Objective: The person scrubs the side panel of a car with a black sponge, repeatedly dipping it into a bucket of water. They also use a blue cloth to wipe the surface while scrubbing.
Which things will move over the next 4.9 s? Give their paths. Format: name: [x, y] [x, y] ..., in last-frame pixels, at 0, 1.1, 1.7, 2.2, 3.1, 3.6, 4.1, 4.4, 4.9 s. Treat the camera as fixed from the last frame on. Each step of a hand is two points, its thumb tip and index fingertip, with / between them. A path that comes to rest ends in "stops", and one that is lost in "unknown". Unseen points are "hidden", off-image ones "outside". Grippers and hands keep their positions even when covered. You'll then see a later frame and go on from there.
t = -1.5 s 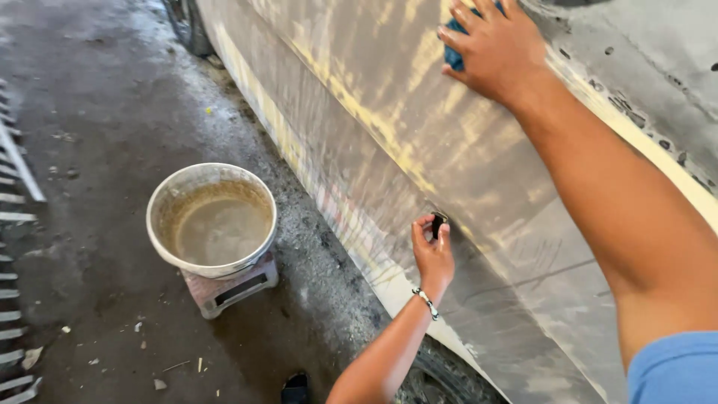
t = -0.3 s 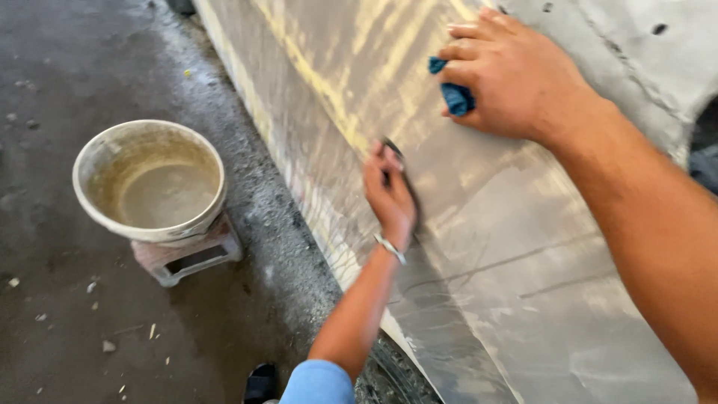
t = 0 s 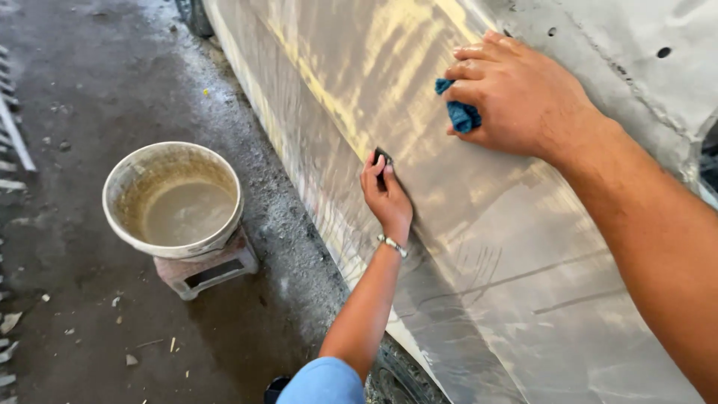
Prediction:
small black sanding sponge: [383, 164] [379, 172] [388, 204] [370, 187] [403, 209] [397, 174] [406, 178] [406, 163] [439, 197]
left hand: [393, 175]/[390, 173] [390, 181]/[386, 176] [388, 203]/[386, 199] [381, 188]/[376, 186] [403, 204]/[398, 201] [412, 177]/[404, 179] [413, 177]/[407, 172] [420, 164]/[416, 160] [441, 191]/[438, 187]
right hand: [457, 128]/[455, 96] [454, 133]/[454, 96] [449, 126]/[451, 86] [453, 126]/[452, 91] [444, 131]/[446, 93] [444, 140]/[447, 104] [444, 140]/[448, 104] [447, 141]/[448, 107] [450, 138]/[453, 105]

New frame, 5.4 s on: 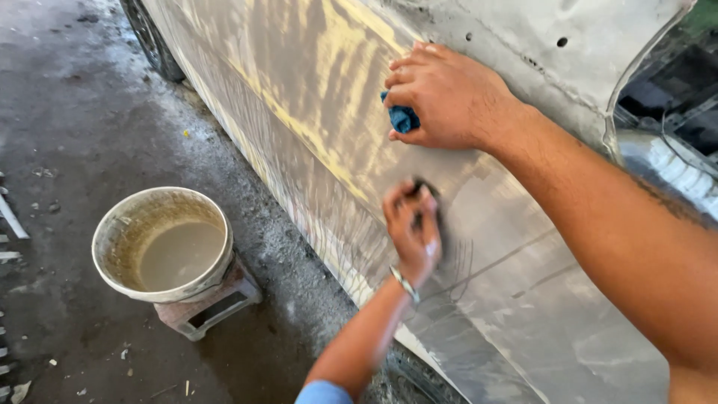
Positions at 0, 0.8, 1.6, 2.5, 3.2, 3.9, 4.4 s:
small black sanding sponge: [421, 194] [379, 136] [374, 109] [417, 164] [417, 149] [434, 142] [442, 127]
blue cloth: [402, 117] [403, 107] [401, 103] [404, 95] [412, 82] [428, 70] [469, 77]
left hand: [429, 200]/[428, 199] [389, 145]/[386, 138] [386, 122]/[385, 116] [422, 164]/[419, 161] [424, 155]/[420, 151] [448, 133]/[443, 123] [448, 124]/[448, 118]
right hand: [398, 139]/[399, 111] [399, 122]/[395, 101] [397, 116]/[396, 94] [395, 101]/[398, 87] [397, 84]/[405, 77] [408, 68]/[419, 61] [452, 77]/[470, 77]

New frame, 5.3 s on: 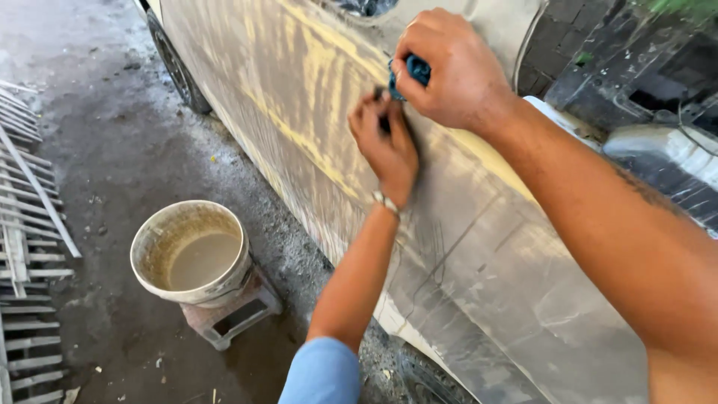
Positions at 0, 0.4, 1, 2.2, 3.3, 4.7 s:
small black sanding sponge: [383, 109] [398, 127] [387, 102] [388, 126] [375, 110] [374, 146]
blue cloth: [414, 72] [414, 69] [414, 76] [399, 81] [399, 101] [398, 98]
left hand: [395, 105]/[391, 99] [409, 127]/[409, 123] [398, 111]/[397, 106] [399, 126]/[395, 121] [384, 126]/[386, 120] [380, 145]/[381, 143]
right hand: [406, 65]/[416, 63] [406, 65]/[414, 62] [400, 82]/[416, 76] [398, 88]/[406, 75] [392, 106]/[400, 86] [398, 110]/[402, 90]

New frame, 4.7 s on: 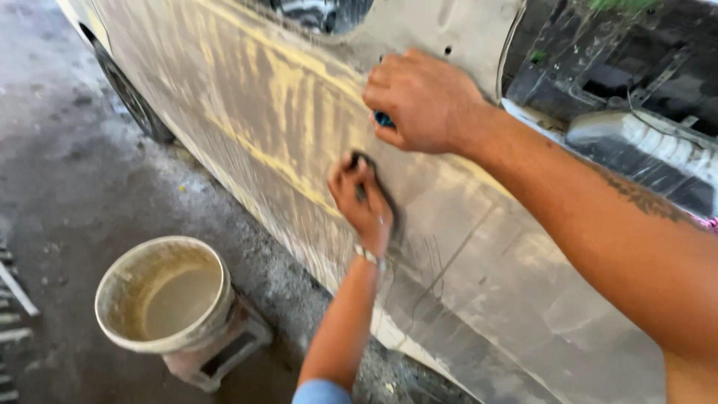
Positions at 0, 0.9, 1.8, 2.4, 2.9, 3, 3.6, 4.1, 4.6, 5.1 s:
small black sanding sponge: [360, 168] [360, 160] [379, 176] [380, 161] [407, 175] [377, 142] [398, 200] [363, 175] [358, 185] [400, 212]
left hand: [366, 168]/[367, 165] [370, 159]/[365, 156] [392, 174]/[387, 172] [397, 162]/[393, 154] [413, 173]/[411, 170] [396, 144]/[394, 145] [400, 200]/[399, 193] [370, 175]/[369, 168] [369, 188]/[365, 185] [408, 218]/[407, 216]
right hand: [383, 131]/[386, 110] [380, 127]/[382, 104] [382, 124]/[385, 101] [387, 131]/[388, 103] [387, 132]/[385, 107] [385, 137]/[385, 109] [386, 127]/[385, 101] [384, 129]/[383, 103] [385, 132]/[381, 103] [380, 128]/[376, 99]

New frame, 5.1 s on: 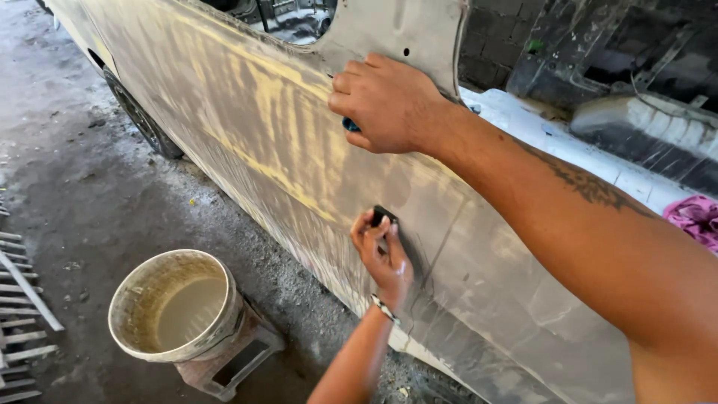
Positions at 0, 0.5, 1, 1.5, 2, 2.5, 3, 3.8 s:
small black sanding sponge: [383, 219] [341, 189] [335, 202] [364, 231] [349, 214] [340, 218] [370, 242] [363, 221]
left hand: [391, 224]/[390, 222] [348, 192]/[347, 191] [343, 205]/[337, 199] [366, 229]/[361, 223] [354, 215]/[355, 218] [349, 220]/[344, 220] [375, 241]/[371, 239] [368, 217]/[364, 217]

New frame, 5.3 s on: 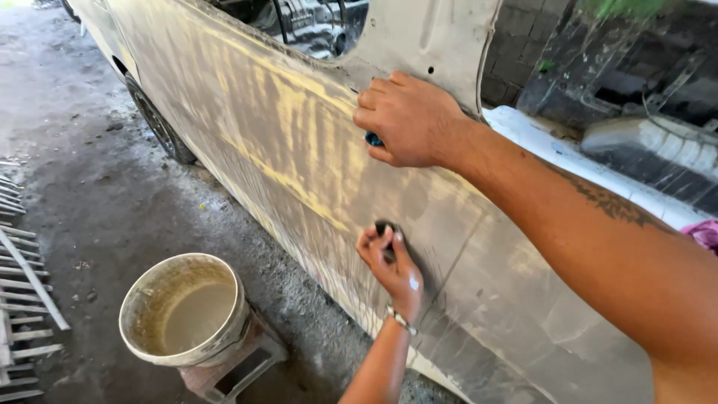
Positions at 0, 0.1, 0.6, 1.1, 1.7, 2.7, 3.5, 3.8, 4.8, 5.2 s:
small black sanding sponge: [385, 232] [370, 218] [349, 189] [364, 199] [397, 233] [368, 246] [373, 269] [372, 270] [377, 273] [404, 274]
blue cloth: [374, 139] [371, 138] [370, 145] [365, 146] [362, 154] [379, 208] [370, 211] [383, 265] [415, 238] [424, 256]
left hand: [396, 234]/[392, 231] [378, 217]/[375, 218] [363, 195]/[360, 194] [374, 202]/[370, 198] [409, 247]/[406, 241] [371, 247]/[366, 246] [376, 266]/[368, 265] [376, 269]/[370, 267] [386, 275]/[370, 272] [413, 275]/[402, 269]
right hand: [371, 148]/[371, 124] [371, 152]/[373, 128] [369, 155]/[364, 128] [363, 160]/[362, 135] [368, 175]/[350, 141] [383, 201]/[377, 194] [378, 210]/[370, 199] [381, 246]/[375, 238] [426, 241]/[400, 228] [442, 260]/[419, 246]

